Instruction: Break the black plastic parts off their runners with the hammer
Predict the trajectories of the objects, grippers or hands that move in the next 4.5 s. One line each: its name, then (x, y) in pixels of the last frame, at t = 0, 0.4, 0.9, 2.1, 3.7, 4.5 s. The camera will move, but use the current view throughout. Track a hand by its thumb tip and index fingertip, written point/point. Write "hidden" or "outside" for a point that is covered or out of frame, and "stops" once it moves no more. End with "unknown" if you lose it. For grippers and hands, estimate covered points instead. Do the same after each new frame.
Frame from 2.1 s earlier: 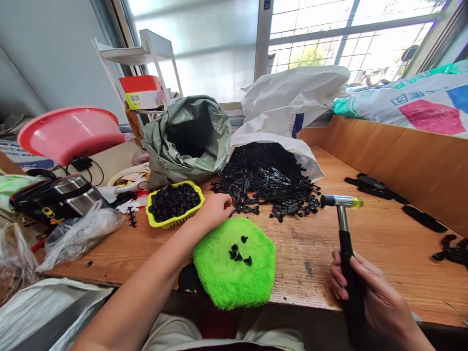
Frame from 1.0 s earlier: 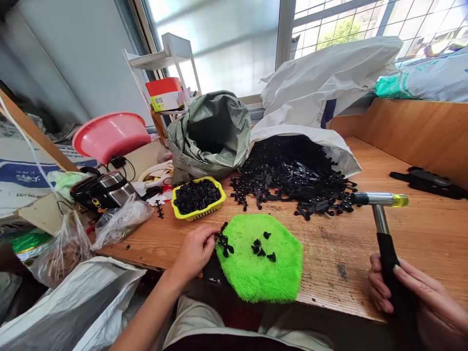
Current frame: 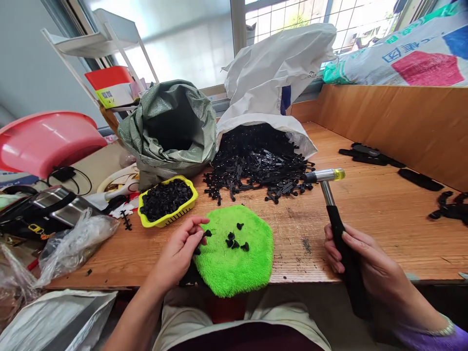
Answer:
black plastic runner with side branches: (201, 236) (221, 246) (206, 245) hidden (218, 227) (224, 229)
left hand: (201, 231)/(209, 225) (225, 246)/(229, 243) (217, 244)/(222, 245) (240, 247)/(240, 247) (224, 226)/(220, 226) (227, 229)/(225, 229)

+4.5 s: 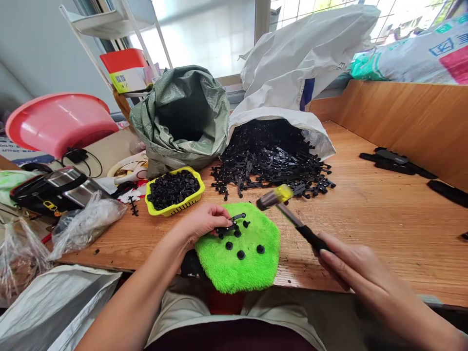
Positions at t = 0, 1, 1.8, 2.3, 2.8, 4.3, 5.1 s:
hammer with black grip and yellow tip: hidden (281, 241) (291, 247) (289, 248) (291, 247) (295, 269) (344, 252)
black plastic runner with side branches: (230, 225) (224, 227) (216, 231) (216, 233) (216, 233) (223, 263) (217, 238)
left hand: (234, 226)/(231, 225) (231, 225)/(226, 225) (227, 233)/(217, 230) (227, 234)/(218, 232) (227, 234)/(215, 231) (227, 254)/(231, 261) (218, 243)/(217, 231)

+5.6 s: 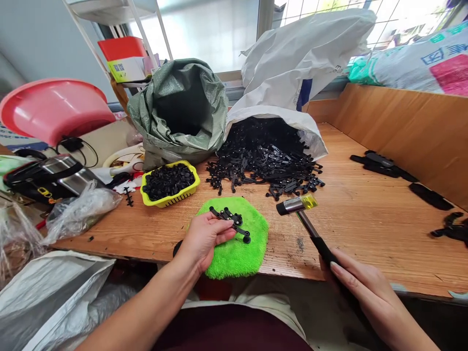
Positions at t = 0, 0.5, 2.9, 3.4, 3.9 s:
hammer with black grip and yellow tip: (322, 250) (321, 255) hidden hidden (345, 233)
handful of small black plastic caps: hidden hidden hidden (171, 174) (231, 222)
left hand: (232, 224)/(229, 219) (233, 226)/(229, 221) (180, 186)/(179, 178) (178, 170)/(175, 172) (237, 226)/(229, 225)

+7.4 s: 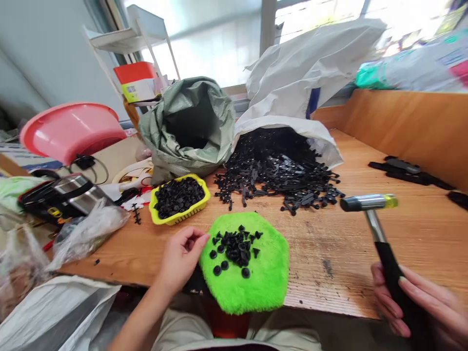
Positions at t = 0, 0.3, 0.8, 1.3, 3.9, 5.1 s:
hammer with black grip and yellow tip: (388, 260) (394, 263) (399, 259) (410, 258) hidden hidden
black plastic runner with side branches: hidden hidden hidden (275, 173) (177, 251) (193, 260)
left hand: (209, 236)/(207, 244) (253, 196)/(249, 201) (294, 201)/(299, 202) (281, 173)/(276, 169) (177, 255)/(180, 252) (201, 250)/(197, 252)
right hand: (387, 273)/(372, 277) (399, 273)/(373, 279) (412, 273)/(385, 278) (432, 277)/(393, 277) unknown

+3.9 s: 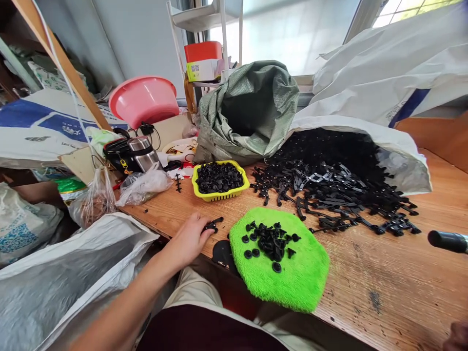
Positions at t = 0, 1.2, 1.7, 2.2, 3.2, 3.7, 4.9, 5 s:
hammer with black grip and yellow tip: hidden hidden hidden (326, 256) (298, 258) (311, 243) (298, 252) (298, 254)
black plastic runner with side branches: (211, 225) (229, 237) (233, 235) (233, 232) (236, 231) (237, 229) (237, 230) (237, 234)
left hand: (211, 228)/(213, 227) (237, 232)/(232, 232) (239, 232)/(233, 232) (238, 229)/(233, 230) (244, 230)/(234, 228) stops

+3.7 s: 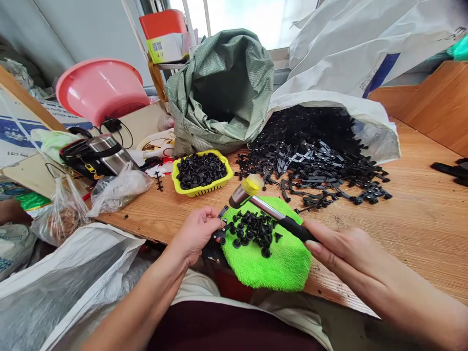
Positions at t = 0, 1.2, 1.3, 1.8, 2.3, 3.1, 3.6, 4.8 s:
hammer with black grip and yellow tip: (294, 228) (283, 239) (283, 240) (281, 243) (308, 242) (307, 253) (290, 261) (329, 256)
black plastic runner with side branches: (221, 225) (222, 226) (222, 230) (222, 228) (215, 235) (220, 239) (220, 238) (230, 253)
left hand: (230, 225)/(219, 225) (229, 226)/(221, 225) (229, 226)/(220, 225) (231, 227)/(221, 227) (228, 230)/(219, 225) (234, 232)/(225, 227) (233, 233)/(221, 229) (233, 240)/(236, 232)
right hand: (306, 244)/(306, 262) (301, 250)/(304, 264) (299, 250)/(303, 262) (294, 255)/(299, 266) (338, 269)/(304, 254) (329, 270)/(312, 279) (316, 278)/(312, 287) (351, 278)/(328, 265)

